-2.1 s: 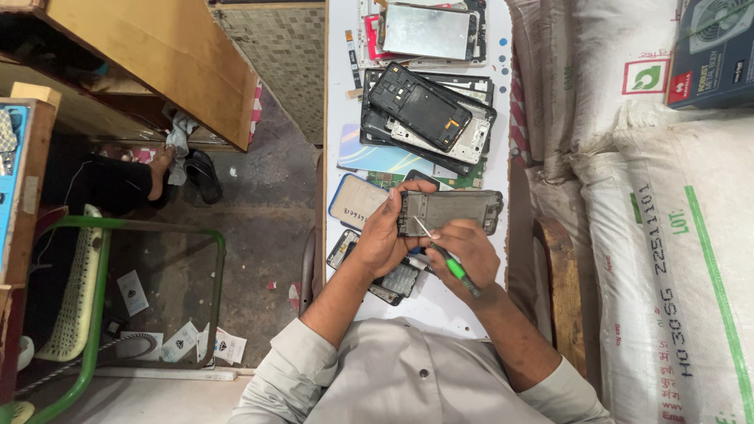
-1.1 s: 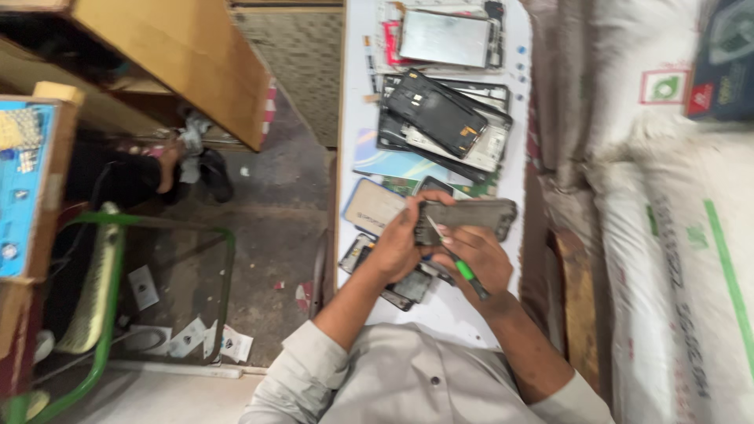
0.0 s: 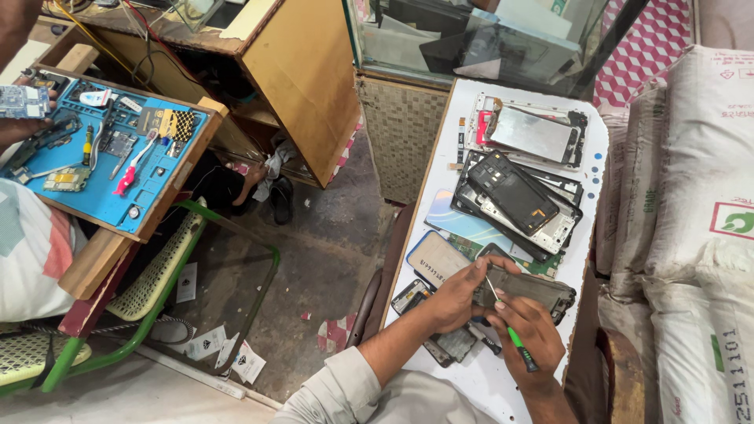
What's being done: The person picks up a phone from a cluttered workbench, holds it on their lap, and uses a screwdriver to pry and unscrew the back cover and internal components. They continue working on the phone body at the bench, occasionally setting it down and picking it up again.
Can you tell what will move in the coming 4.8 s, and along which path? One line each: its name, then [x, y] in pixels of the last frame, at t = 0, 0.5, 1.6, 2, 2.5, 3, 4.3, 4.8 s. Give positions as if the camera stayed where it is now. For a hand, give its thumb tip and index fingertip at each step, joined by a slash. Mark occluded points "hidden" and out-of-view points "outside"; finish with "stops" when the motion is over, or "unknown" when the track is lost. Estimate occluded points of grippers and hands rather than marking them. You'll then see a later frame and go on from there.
right hand: [488, 317]/[500, 305] [493, 313]/[503, 303] [495, 310]/[505, 300] [503, 308]/[516, 294] [498, 311]/[507, 297] stops

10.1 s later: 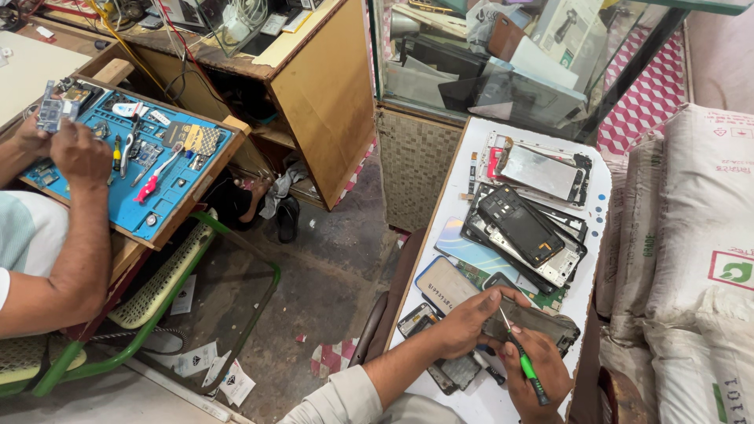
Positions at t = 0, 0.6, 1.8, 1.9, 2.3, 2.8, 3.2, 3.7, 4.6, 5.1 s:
dark gray phone frame: [531, 324] [531, 323] [531, 325] [530, 326] [531, 326] [530, 331] [530, 332] [531, 342] stops
green-handled screwdriver: [524, 360] [525, 361] [523, 363] [523, 364] [525, 364] [523, 365] [519, 365] [514, 381] [523, 382] [517, 383]
left hand: [494, 287]/[523, 305] [495, 287]/[523, 304] [494, 289]/[522, 306] [493, 290]/[522, 306] [494, 289]/[522, 306] [493, 292]/[518, 308] [491, 294]/[520, 310] [480, 302]/[512, 319] stops
right hand: [509, 341]/[517, 328] [509, 340]/[517, 329] [506, 342]/[516, 329] [504, 343]/[515, 330] [508, 342]/[518, 331] [505, 347]/[516, 333] [497, 347]/[509, 332] [498, 357]/[509, 349] [507, 356]/[515, 348] [499, 359]/[508, 352]

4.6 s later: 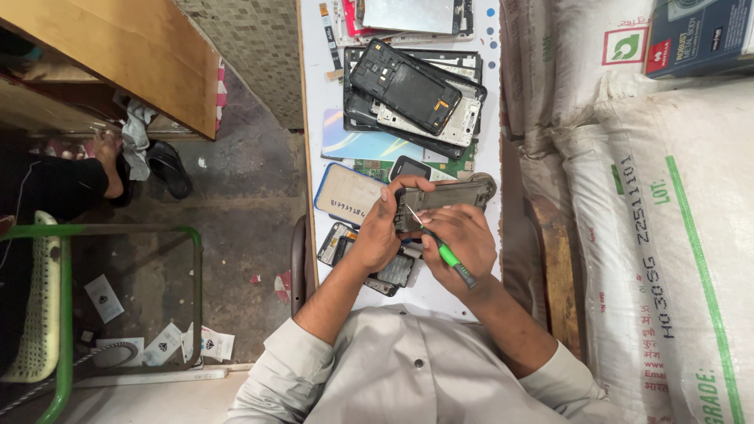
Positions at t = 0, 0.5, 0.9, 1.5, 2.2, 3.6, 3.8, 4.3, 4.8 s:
dark gray phone frame: [445, 201] [444, 203] [444, 200] [441, 193] [441, 186] [443, 197] [444, 203] stops
green-handled screwdriver: [444, 251] [439, 252] [437, 248] [442, 234] [443, 222] [450, 235] [450, 243] stops
left hand: [380, 188]/[425, 188] [379, 185]/[422, 186] [381, 185]/[421, 183] [393, 176]/[427, 174] [392, 172]/[422, 172] [388, 186]/[429, 184] [380, 190]/[426, 189] [379, 190]/[424, 192] [381, 197]/[424, 193]
right hand: [423, 232]/[429, 222] [418, 237]/[424, 227] [417, 231]/[422, 222] [421, 216]/[421, 208] [422, 208]/[421, 199] [430, 224]/[425, 210] [430, 231]/[426, 220] [427, 230]/[421, 220] [426, 225]/[423, 218]

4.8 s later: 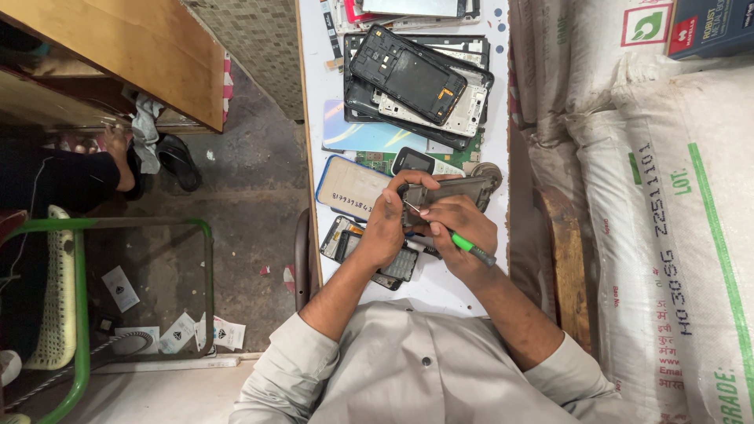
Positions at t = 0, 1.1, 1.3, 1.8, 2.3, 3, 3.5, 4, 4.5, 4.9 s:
dark gray phone frame: [450, 198] [448, 194] [449, 194] [446, 184] [445, 176] stops
green-handled screwdriver: [455, 237] [452, 234] [453, 233] [451, 216] [453, 214] [454, 211] stops
left hand: [384, 191]/[430, 186] [374, 183]/[425, 181] [376, 183]/[427, 181] [389, 165]/[433, 166] [387, 159]/[434, 160] [390, 159]/[434, 160] stops
right hand: [431, 219]/[428, 213] [429, 220]/[424, 213] [434, 218]/[425, 211] [429, 201]/[422, 195] [429, 195]/[423, 187] stops

